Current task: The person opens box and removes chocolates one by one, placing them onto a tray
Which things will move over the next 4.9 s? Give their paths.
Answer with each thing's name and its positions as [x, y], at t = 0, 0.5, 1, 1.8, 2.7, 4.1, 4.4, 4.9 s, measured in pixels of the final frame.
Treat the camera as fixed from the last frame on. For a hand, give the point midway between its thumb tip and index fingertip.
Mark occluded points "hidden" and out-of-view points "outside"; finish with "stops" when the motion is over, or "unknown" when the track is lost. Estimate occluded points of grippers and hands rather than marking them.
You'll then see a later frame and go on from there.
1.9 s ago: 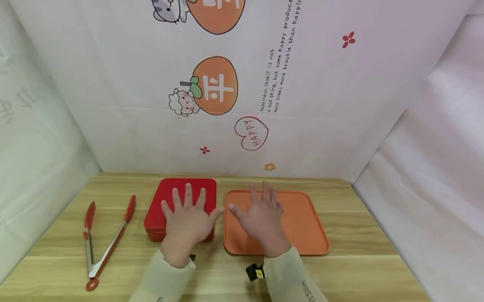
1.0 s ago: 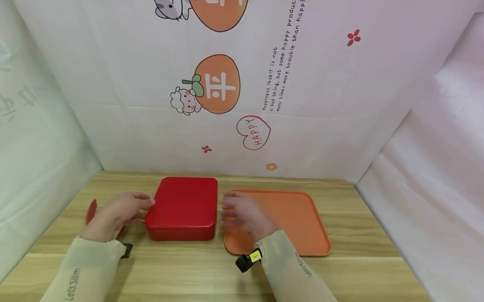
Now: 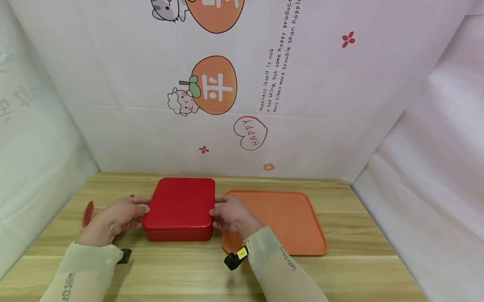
red square box lid: [181, 204] [181, 201] [181, 204] [180, 217] [170, 245] [168, 276] stops
left hand: [154, 206] [153, 202] [154, 204] [151, 212] [139, 239] [135, 281] [138, 280] [142, 279]
right hand: [215, 206] [216, 202] [217, 203] [219, 208] [213, 233] [208, 280] stops

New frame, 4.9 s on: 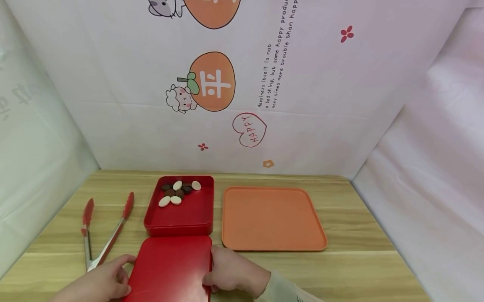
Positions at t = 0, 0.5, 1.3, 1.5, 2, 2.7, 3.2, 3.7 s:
left hand: [142, 275] [145, 277] [148, 263] [149, 264] [144, 263] stops
right hand: [206, 273] [207, 271] [246, 230] [267, 218] [300, 219] [303, 237] stops

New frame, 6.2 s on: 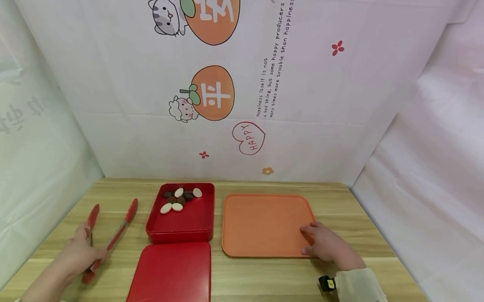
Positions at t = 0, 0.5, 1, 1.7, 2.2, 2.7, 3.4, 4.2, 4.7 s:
red-tipped metal tongs: [103, 240] [102, 238] [101, 232] [108, 222] [109, 217] [113, 211] [119, 208] [144, 217] [149, 217]

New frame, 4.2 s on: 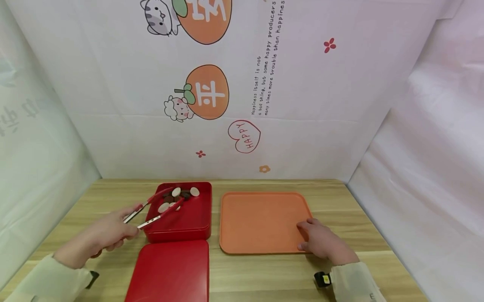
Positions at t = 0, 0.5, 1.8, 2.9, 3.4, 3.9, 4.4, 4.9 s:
red-tipped metal tongs: [141, 216] [146, 216] [149, 215] [160, 206] [190, 200] [204, 201] stops
brown oval chocolate: [178, 199] [178, 199] [178, 197] [193, 182] [221, 181] [231, 190] stops
left hand: [146, 220] [151, 217] [155, 216] [167, 204] [196, 200] [212, 201] stops

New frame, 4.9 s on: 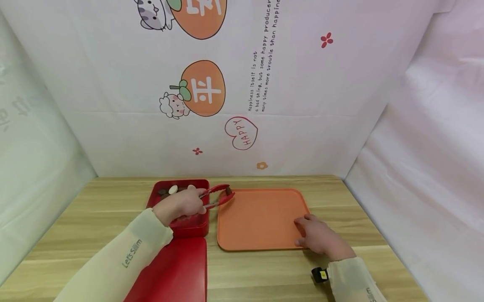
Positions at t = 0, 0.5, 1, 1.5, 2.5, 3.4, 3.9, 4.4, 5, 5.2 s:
red-tipped metal tongs: [203, 200] [202, 200] [192, 188] [153, 188] [153, 204] [157, 204] stops
left hand: [211, 199] [211, 199] [201, 187] [161, 188] [157, 204] [161, 205] stops

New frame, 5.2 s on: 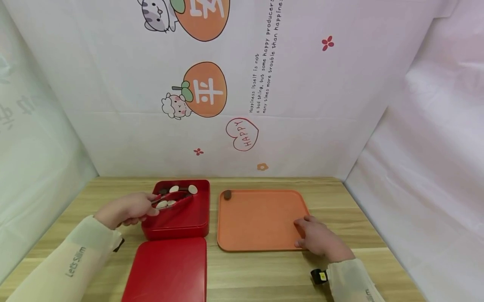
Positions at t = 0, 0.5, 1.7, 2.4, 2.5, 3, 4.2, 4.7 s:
red-tipped metal tongs: [158, 205] [160, 200] [215, 194] [221, 199] [221, 198] [221, 198] [169, 180] [157, 191]
dark oval chocolate: [185, 194] [192, 186] [241, 184] [243, 192] stops
left hand: [164, 205] [165, 200] [223, 195] [228, 196] [228, 196] [229, 197] [178, 180] [167, 192]

